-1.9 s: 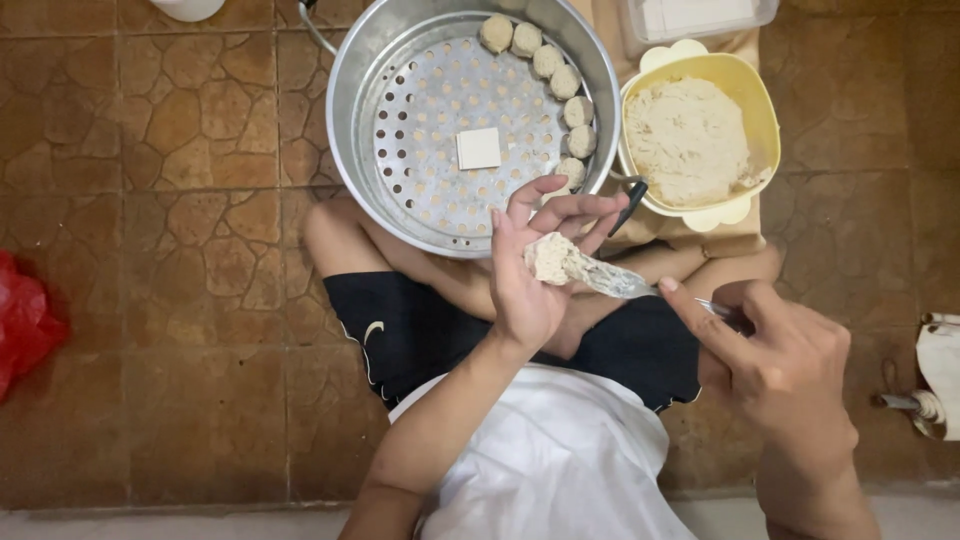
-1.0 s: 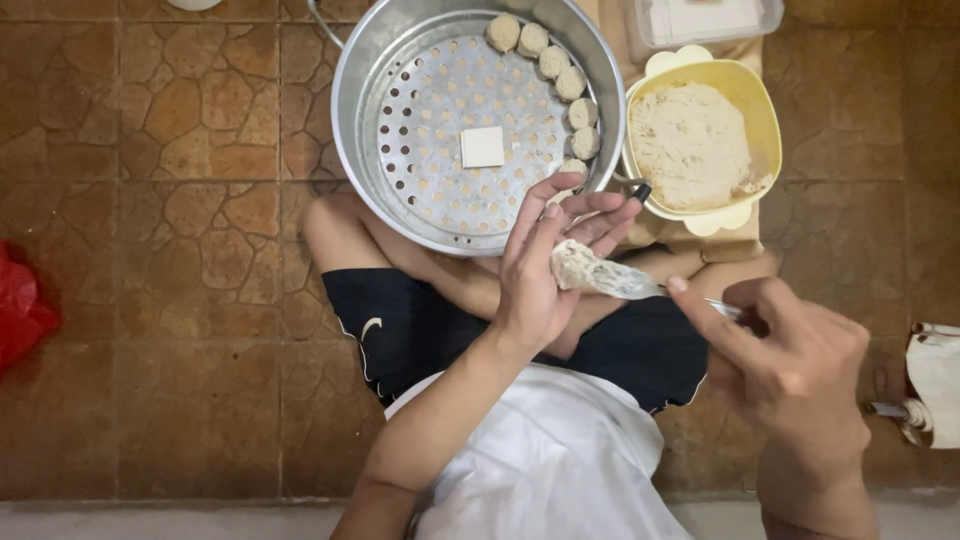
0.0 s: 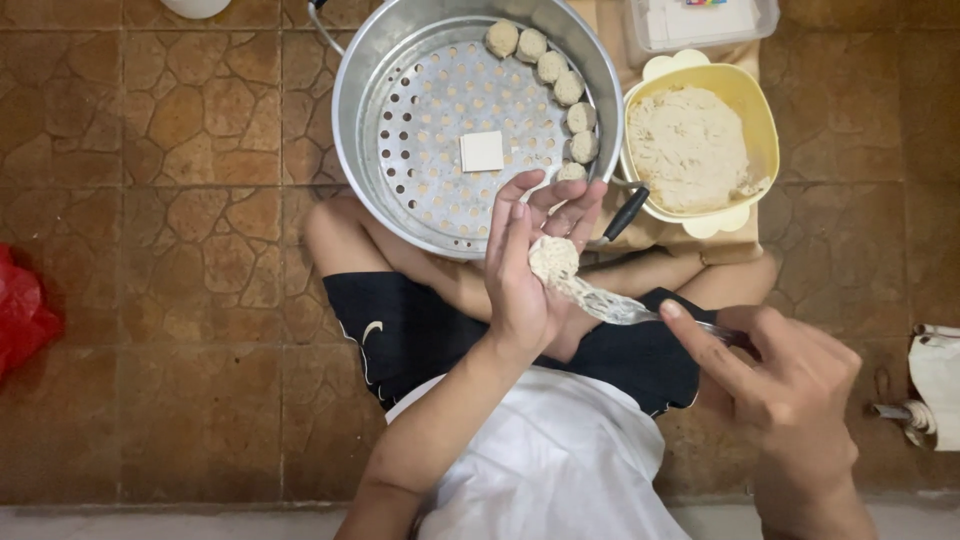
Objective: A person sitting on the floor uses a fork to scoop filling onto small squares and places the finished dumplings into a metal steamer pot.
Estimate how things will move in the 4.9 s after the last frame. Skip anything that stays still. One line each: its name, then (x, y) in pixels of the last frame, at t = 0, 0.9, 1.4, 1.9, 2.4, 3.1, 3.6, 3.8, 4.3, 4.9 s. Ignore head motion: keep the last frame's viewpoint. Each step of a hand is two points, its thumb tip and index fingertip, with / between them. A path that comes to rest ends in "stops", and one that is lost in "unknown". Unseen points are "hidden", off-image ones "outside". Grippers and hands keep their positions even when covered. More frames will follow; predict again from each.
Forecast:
metal fork: (678, 321) (688, 298) (674, 306) (673, 307) (670, 302) (675, 291) (676, 301) (670, 301) (685, 298) (687, 307)
left hand: (525, 207)/(542, 173) (543, 222)/(569, 175) (559, 230)/(559, 173) (565, 230)/(566, 180) (560, 232)/(561, 180) (559, 214)/(569, 161) (537, 220)/(551, 157) (544, 205)/(581, 153) (548, 230)/(545, 158) (562, 233)/(554, 165)
right hand: (683, 349)/(670, 306) (722, 322)/(681, 280) (710, 346)/(665, 291) (699, 356)/(662, 293) (704, 350)/(665, 291) (702, 321)/(667, 275) (703, 336)/(667, 287) (704, 308)/(669, 286) (715, 326)/(680, 284) (709, 345)/(682, 295)

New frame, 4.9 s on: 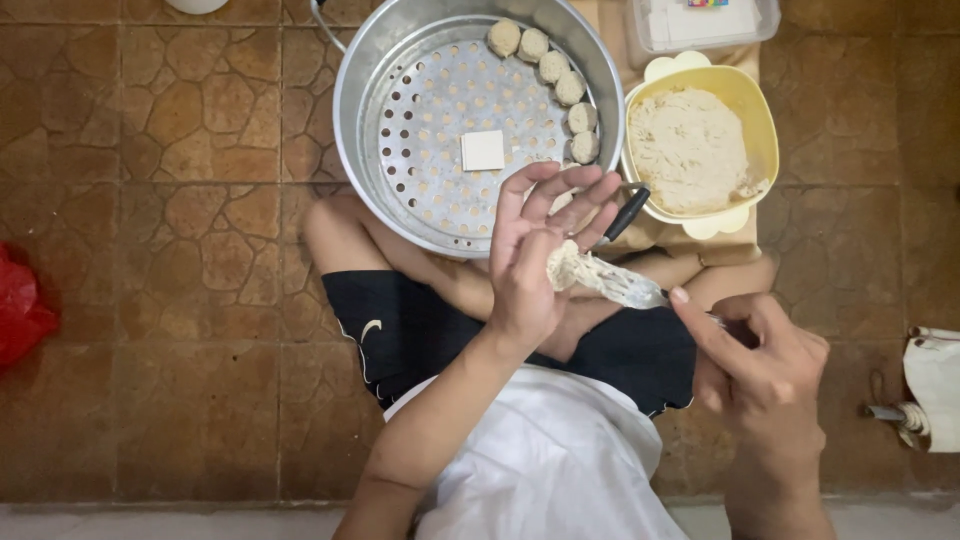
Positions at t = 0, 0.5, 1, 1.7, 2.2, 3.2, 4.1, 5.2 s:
metal fork: (686, 307) (705, 298) (669, 298) (685, 294) (696, 290) (670, 294) (746, 175) (776, 183)
round dough dumpling: (562, 267) (558, 267) (548, 255) (558, 260) (563, 262) (550, 259) (502, 247) (508, 212)
left hand: (563, 233)/(555, 166) (556, 234)/(551, 168) (554, 221)/(565, 147) (563, 220)/(572, 173) (563, 218)/(580, 178) (559, 225)/(569, 163) (488, 195)/(517, 158) (461, 160)/(517, 121)
right hand: (706, 346)/(680, 296) (720, 337)/(700, 289) (698, 308)/(664, 282) (697, 338)/(677, 284) (717, 326)/(693, 278) (702, 322)/(666, 281) (762, 203)/(756, 169) (497, 231)/(484, 193)

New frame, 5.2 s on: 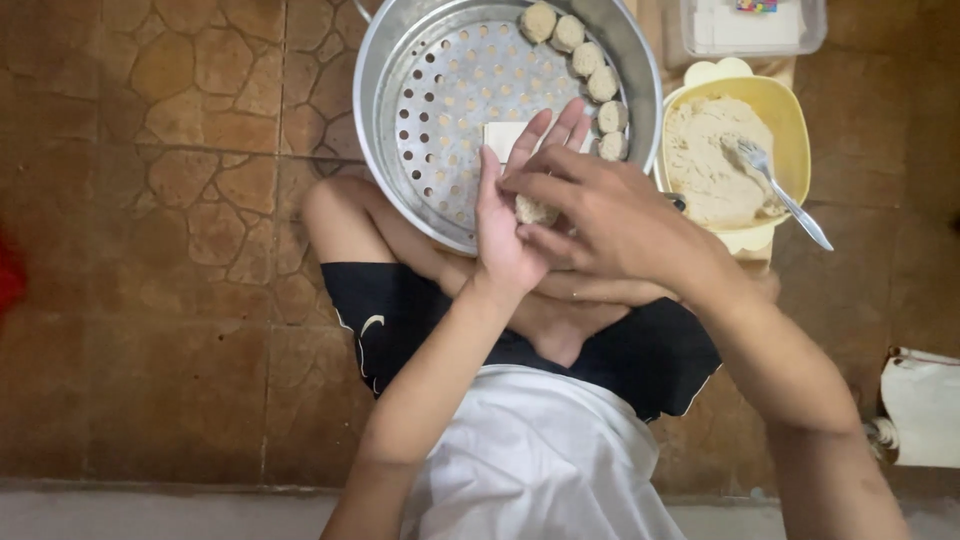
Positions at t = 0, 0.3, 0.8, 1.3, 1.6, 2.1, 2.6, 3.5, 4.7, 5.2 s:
metal fork: (783, 195) (783, 195) (783, 195) (783, 195) (783, 195) (783, 195) (783, 195) (783, 195) (828, 206) (792, 205)
round dough dumpling: (534, 208) (554, 188) (546, 212) (549, 219) (552, 222) (554, 224) (554, 224) hidden hidden hidden
small white square wrapper: (502, 139) (502, 139) (502, 139) (502, 139) (502, 139) (502, 139) (502, 138) (566, 151) (646, 186) (645, 187)
left hand: (484, 147)/(548, 109) (461, 137)/(482, 112) (457, 135)/(474, 122) (455, 137)/(472, 125) (453, 136)/(469, 124) (443, 142)/(456, 127) (442, 142)/(455, 128) (571, 166)/(584, 123) (630, 195)/(654, 183) (628, 203)/(652, 186)
right hand: (525, 231)/(513, 189) (554, 204)/(540, 178) (551, 215)/(539, 201) (544, 212)/(540, 209) (546, 207)/(548, 209) (522, 169)/(516, 147) (529, 157)/(508, 138) (578, 223)/(570, 195) (910, 194)/(914, 208) (855, 192)/(866, 219)

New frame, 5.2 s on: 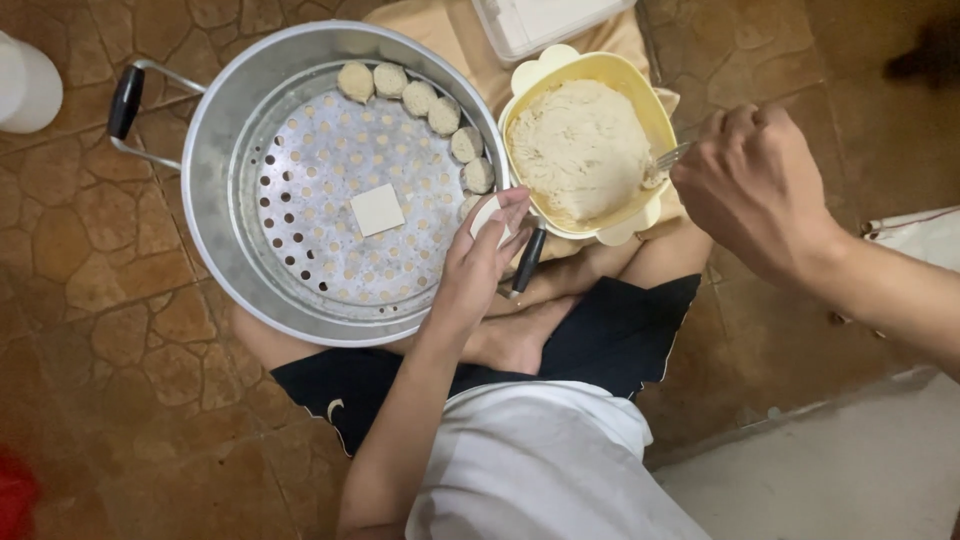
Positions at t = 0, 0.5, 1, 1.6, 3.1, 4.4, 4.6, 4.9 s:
metal fork: (684, 150) (688, 169) (697, 133) (664, 147) (670, 172) (658, 159) stops
right hand: (722, 137)/(739, 164) (728, 131)/(753, 147) (732, 126)/(757, 126) (710, 186)/(688, 146) (722, 194)/(694, 163) (673, 134)/(702, 150) (668, 134)/(702, 146) (674, 140)/(686, 126)

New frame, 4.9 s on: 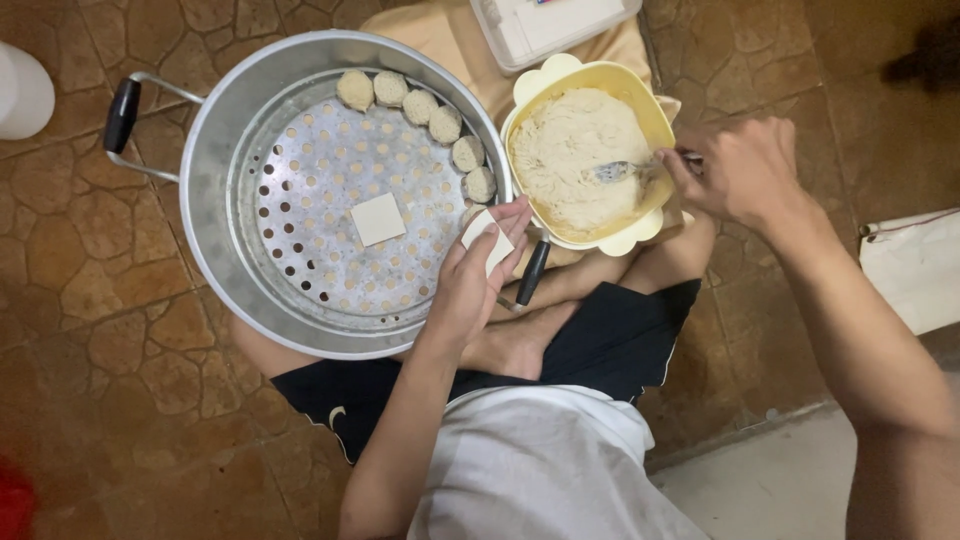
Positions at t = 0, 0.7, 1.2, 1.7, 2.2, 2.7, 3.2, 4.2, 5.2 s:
metal fork: (657, 166) (654, 164) (649, 169) (633, 176) (629, 181) (636, 189) (553, 247) (527, 294) (559, 266)
small white square wrapper: (486, 240) (487, 237) (489, 237) (488, 238) (484, 239) (483, 245) (477, 283) (448, 325) (459, 312)
left hand: (496, 234)/(519, 209) (499, 232)/(520, 206) (501, 232)/(521, 208) (495, 229)/(518, 206) (492, 228)/(512, 204) (471, 226)/(510, 205) (434, 253)/(507, 224) (395, 313)/(452, 248) (441, 311)/(479, 261)
right hand: (672, 149)/(684, 135) (670, 151)/(677, 155) (662, 159)/(669, 161) (647, 174)/(659, 179) (638, 180)/(650, 187) (651, 185)/(664, 197) (586, 249)/(582, 249) (530, 293)/(547, 282) (589, 253)/(592, 258)

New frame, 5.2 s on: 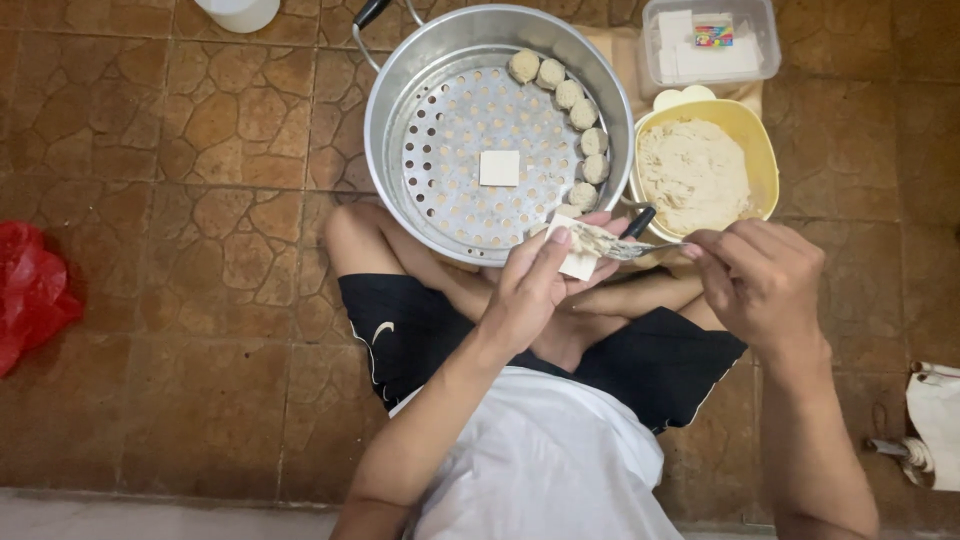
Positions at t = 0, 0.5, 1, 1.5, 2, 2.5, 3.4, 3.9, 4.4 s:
metal fork: (665, 246) (669, 247) (646, 242) (656, 248) (671, 245) (660, 253) (678, 260) (681, 269) (688, 273)
left hand: (565, 235)/(605, 213) (552, 225)/(589, 189) (549, 229)/(593, 194) (545, 232)/(579, 195) (550, 236)/(582, 197) (554, 234)/(586, 201) (553, 240)/(588, 202) (576, 253)/(601, 213) (565, 248)/(604, 226)
right hand: (696, 241)/(698, 244) (696, 250)/(698, 253) (665, 243)/(664, 246) (688, 243)/(688, 246) (708, 240)/(695, 222) (705, 273)/(678, 249) (710, 270)/(701, 244) (733, 266)/(701, 253) (752, 284)/(708, 261)

